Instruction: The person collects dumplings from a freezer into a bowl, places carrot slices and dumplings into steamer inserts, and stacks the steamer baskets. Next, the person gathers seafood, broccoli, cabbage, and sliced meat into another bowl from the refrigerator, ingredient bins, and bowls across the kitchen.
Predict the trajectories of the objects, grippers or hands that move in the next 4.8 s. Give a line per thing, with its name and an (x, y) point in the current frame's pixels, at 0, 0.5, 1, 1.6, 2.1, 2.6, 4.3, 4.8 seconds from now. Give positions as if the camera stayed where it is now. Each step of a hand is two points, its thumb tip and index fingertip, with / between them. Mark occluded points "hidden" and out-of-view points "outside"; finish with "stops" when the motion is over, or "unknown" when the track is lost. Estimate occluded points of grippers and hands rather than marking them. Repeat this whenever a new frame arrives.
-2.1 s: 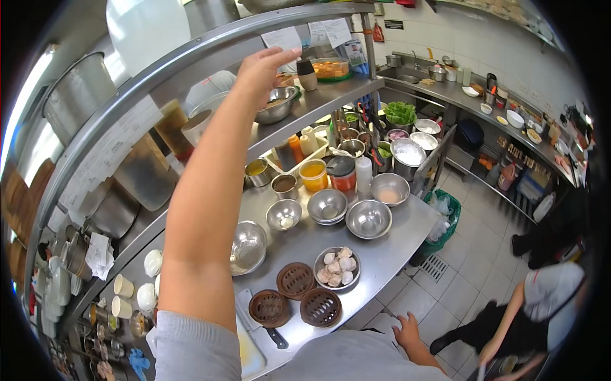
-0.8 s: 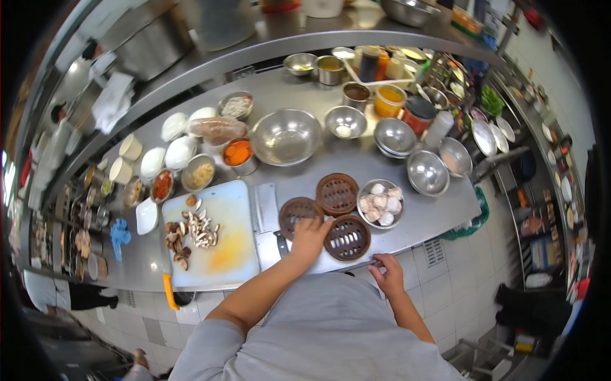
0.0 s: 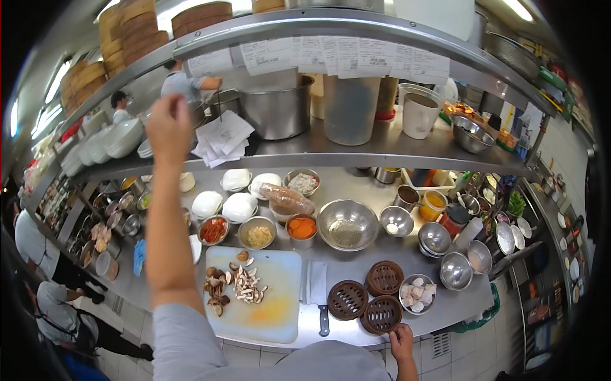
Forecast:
perforated metal steamer insert: hidden hidden hidden (246, 209) (352, 300) stops
perforated metal steamer insert: hidden hidden hidden (248, 213) (386, 277) stops
perforated metal steamer insert: hidden hidden hidden hidden hidden hidden (267, 223) (382, 315)
left hand: (188, 104)/(183, 99) (187, 100)/(184, 99) (163, 99)/(158, 96) (243, 202)/(240, 196) (347, 313)/(351, 302) (180, 104)/(176, 100) (252, 222)/(247, 219) (363, 277)/(362, 267)
right hand: (391, 332)/(394, 330) (389, 332)/(394, 331) (389, 333)/(395, 331) (397, 311)/(396, 304) (390, 285)/(383, 288) (403, 324)/(402, 320) (410, 350)/(412, 348) (424, 351)/(426, 348)

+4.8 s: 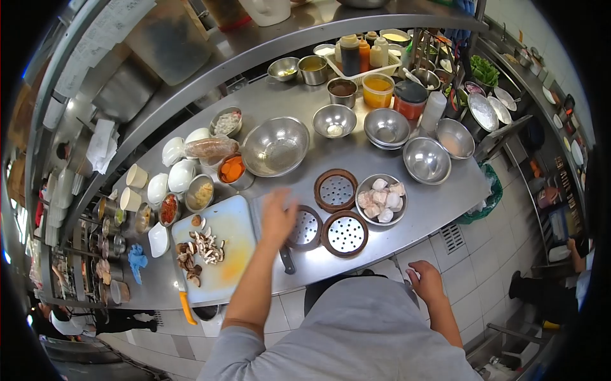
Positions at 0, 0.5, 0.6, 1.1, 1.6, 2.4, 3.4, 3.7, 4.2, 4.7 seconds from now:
round carrot slice: hidden hidden hidden (240, 171) (342, 226) stops
round carrot slice: hidden hidden hidden (242, 174) (355, 228) (337, 241) stops
left hand: (294, 199)/(289, 188) (234, 166)/(231, 156) (234, 168)/(233, 161) (236, 170)/(234, 156) (336, 229)/(337, 222) (237, 156)/(236, 159) (214, 161)/(211, 161) (218, 170)/(215, 172) (230, 164)/(227, 161) (226, 158)/(226, 160)
right hand: (409, 269)/(412, 265) (403, 277)/(407, 272) (398, 282)/(402, 276) (392, 273)/(394, 270) (355, 224)/(357, 211) (364, 226)/(367, 216) (358, 241)/(359, 236) stops

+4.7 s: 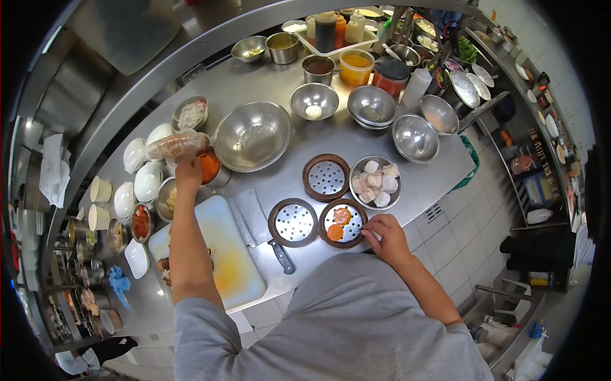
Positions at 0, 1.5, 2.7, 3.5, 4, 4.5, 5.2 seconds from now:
round carrot slice: (200, 164) (349, 226) (354, 229) stops
pink meat dumpling: hidden hidden hidden hidden hidden (395, 175) (356, 176)
left hand: (197, 156)/(197, 158) (348, 222)/(350, 211) (364, 193)/(363, 176) (317, 176)/(314, 168) (366, 181)/(367, 168) (374, 202)/(370, 187) (325, 188)/(319, 172)
right hand: (365, 231)/(367, 226) (362, 223)/(363, 215) (381, 190)/(381, 170) (334, 175)/(335, 165) (401, 163)/(394, 151) (402, 182)/(395, 167) (359, 180)/(366, 169)

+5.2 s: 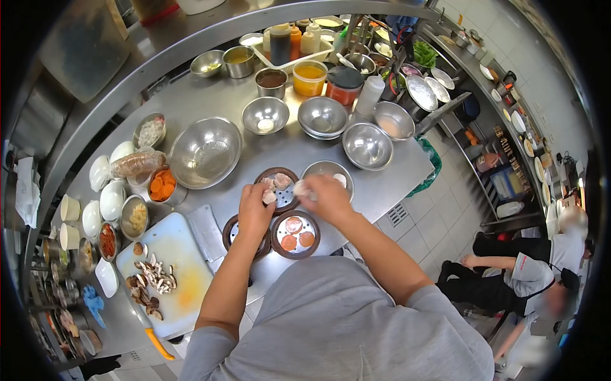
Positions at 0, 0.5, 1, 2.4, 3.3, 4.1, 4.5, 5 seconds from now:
pink meat dumpling: (302, 189) (286, 192) stops
white dumpling: hidden hidden (327, 196) (294, 224) stops
white dumpling: hidden hidden hidden (276, 245) (290, 241) (293, 241) (295, 241) hidden
white dumpling: hidden hidden hidden (281, 241) (305, 238) stops
left hand: (273, 202)/(266, 186) (279, 202)/(273, 196) (316, 198)/(319, 188) (289, 243)/(277, 234) (290, 248)/(285, 234) (302, 229)/(301, 224) (293, 226)/(290, 215) (304, 251)/(305, 221)
right hand: (305, 192)/(312, 181) (291, 199)/(291, 188) (335, 202)/(328, 186) (341, 182)/(336, 170) (313, 240)/(310, 230) (321, 227)/(321, 216) (340, 220)/(341, 210) (310, 248)/(311, 228)

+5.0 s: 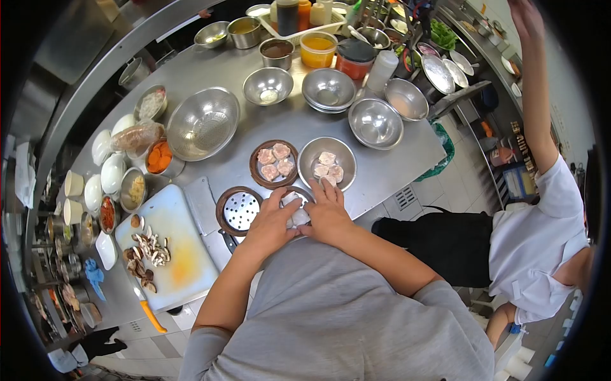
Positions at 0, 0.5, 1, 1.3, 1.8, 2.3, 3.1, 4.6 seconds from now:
pink meat dumpling: hidden hidden (325, 167) (323, 167) (226, 215) (226, 213) stops
pink meat dumpling: hidden hidden (336, 175) (338, 172) (239, 202) stops
pink meat dumpling: hidden hidden hidden (328, 183) (328, 183) (301, 194) (250, 214) (235, 225)
pink meat dumpling: hidden hidden hidden hidden (317, 165) (311, 172) (303, 185) (247, 213)
left hand: (296, 231)/(299, 199) (293, 213)/(292, 187) (319, 171)/(322, 162) (319, 181)/(323, 162) (234, 221)/(222, 215) (256, 201)/(245, 194) (259, 219)/(241, 206) (217, 213)/(214, 206)
right hand: (304, 228)/(307, 206) (325, 190)/(328, 174) (338, 183)/(337, 165) (340, 179)/(339, 162) (245, 203)/(239, 195) (295, 166)/(287, 154) (301, 191)/(297, 177) (314, 231)/(310, 215)

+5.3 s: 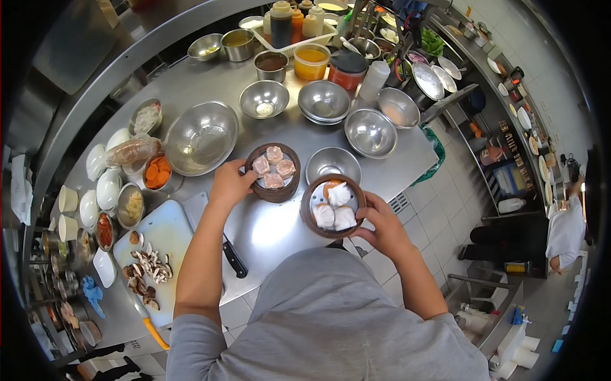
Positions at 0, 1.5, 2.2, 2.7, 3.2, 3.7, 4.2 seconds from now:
brown bamboo steamer basket: (273, 170) (275, 179) (268, 196) (362, 245) (449, 181) (484, 95) (482, 73)
brown bamboo steamer basket: (276, 189) (274, 196) (267, 210) (363, 257) (455, 194) (491, 102) (490, 83)
brown bamboo steamer basket: (333, 206) (273, 161) (270, 186) (351, 232) (446, 165) (490, 84) (482, 59)
perforated metal steamer insert: (333, 206) (271, 161) (271, 184) (356, 231) (453, 163) (495, 83) (488, 59)
white dumpling: (339, 194) (273, 148) (271, 169) (353, 218) (452, 152) (495, 77) (487, 53)
white dumpling: (324, 216) (262, 168) (257, 191) (344, 242) (441, 169) (486, 84) (481, 57)
white dumpling: (345, 218) (279, 170) (279, 193) (373, 242) (467, 173) (502, 90) (493, 63)
left hand: (252, 170)/(251, 164) (243, 156)/(250, 141) (229, 185)/(255, 171) (332, 240)/(350, 223) (451, 153)/(440, 158) (484, 64)/(479, 77) (476, 46)/(466, 56)
right hand: (350, 233)/(356, 214) (291, 156)/(299, 141) (308, 174)/(291, 167) (399, 219)/(370, 214) (481, 162)/(450, 162) (514, 91)/(488, 86) (508, 66)/(486, 65)

